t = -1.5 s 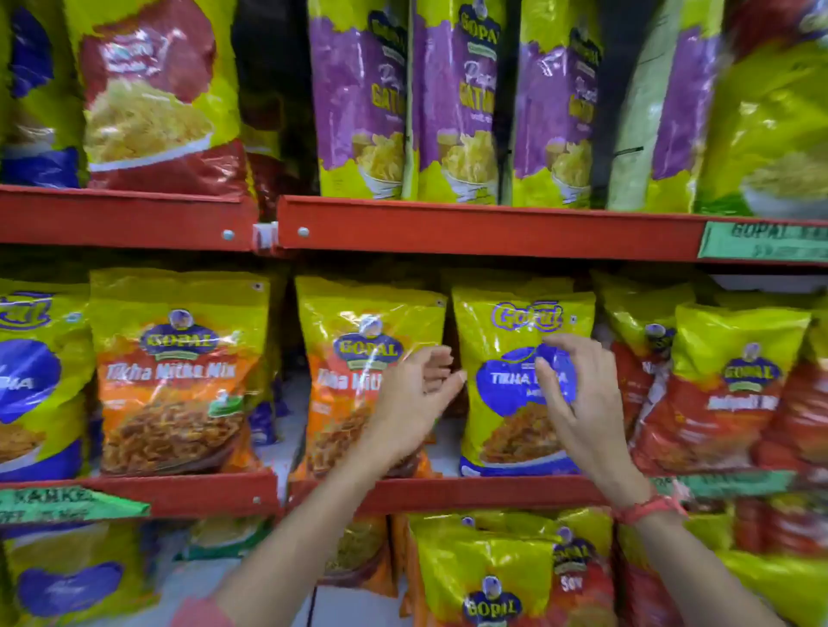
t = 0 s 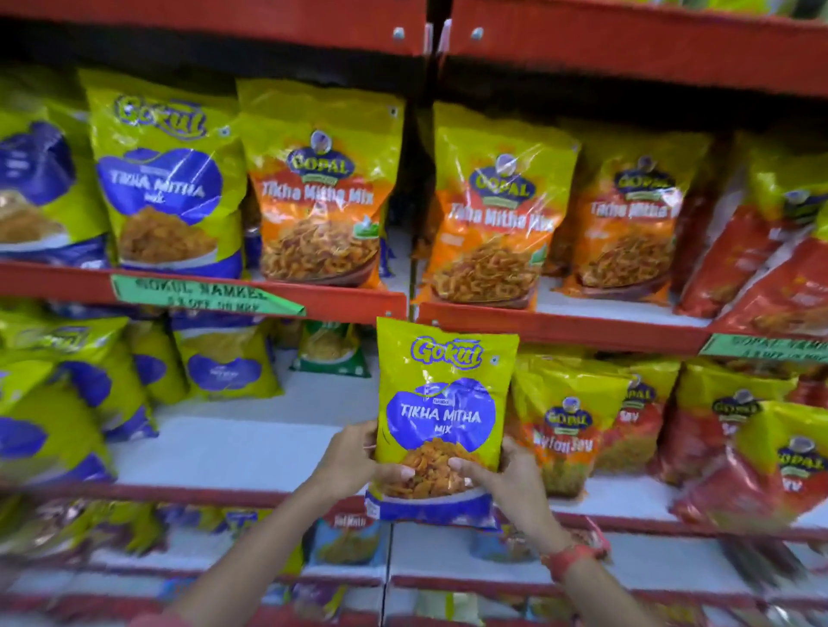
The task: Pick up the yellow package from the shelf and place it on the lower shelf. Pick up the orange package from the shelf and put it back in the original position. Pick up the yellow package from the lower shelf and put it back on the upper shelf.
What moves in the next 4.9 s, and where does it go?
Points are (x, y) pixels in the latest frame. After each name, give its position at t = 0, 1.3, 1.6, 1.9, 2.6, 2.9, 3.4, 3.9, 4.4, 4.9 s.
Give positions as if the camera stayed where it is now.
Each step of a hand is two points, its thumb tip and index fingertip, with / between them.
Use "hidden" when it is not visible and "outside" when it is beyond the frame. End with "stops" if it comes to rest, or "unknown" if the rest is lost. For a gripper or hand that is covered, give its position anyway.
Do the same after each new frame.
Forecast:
yellow and blue Gokul Tikha Mitha Mix packet: (441, 421) (399, 429) (399, 429) (399, 429) (399, 429) (399, 429) (399, 429) (399, 458) (395, 457) (362, 415)
orange and yellow Gopal Tikha Mitha Mix packet: (320, 187) (323, 194) (325, 189) (365, 179) (685, 208) (664, 233) (639, 223) stops
left hand: (410, 484)/(409, 440) (307, 241)/(269, 206) (303, 246)/(279, 211) (324, 245)/(296, 196) (633, 263)/(610, 233) (634, 275)/(603, 252) (515, 309)/(515, 300) (369, 438)/(346, 450) (383, 476)/(375, 465) (343, 464)/(332, 426)
right hand: (450, 470)/(466, 445) (340, 241)/(365, 207) (347, 253)/(360, 217) (382, 257)/(400, 225) (700, 279)/(705, 245) (687, 290)/(686, 261) (575, 337)/(579, 310) (424, 444)/(440, 456) (410, 481)/(415, 467) (391, 464)/(398, 424)

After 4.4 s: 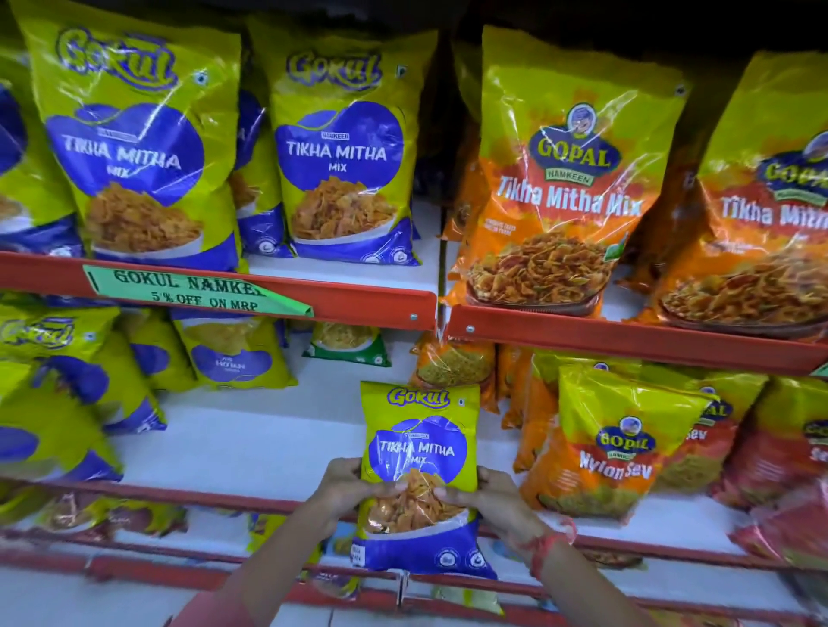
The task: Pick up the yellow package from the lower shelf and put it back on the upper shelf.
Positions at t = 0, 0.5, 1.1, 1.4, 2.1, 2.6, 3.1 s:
yellow and blue Gokul Tikha Mitha Mix packet: (418, 473) (380, 455) (356, 145) (348, 173) (340, 163) (349, 158) (382, 158)
left hand: (403, 496)/(395, 479) (355, 522)/(343, 465) (323, 225)/(297, 143) (324, 217)/(287, 150) (308, 144)/(279, 79) (365, 167)/(358, 110) (741, 139)/(732, 96)
right hand: (434, 503)/(440, 482) (415, 518)/(424, 460) (389, 218)/(404, 173) (388, 194)/(394, 171) (351, 153)/(389, 84) (434, 180)/(457, 107) outside

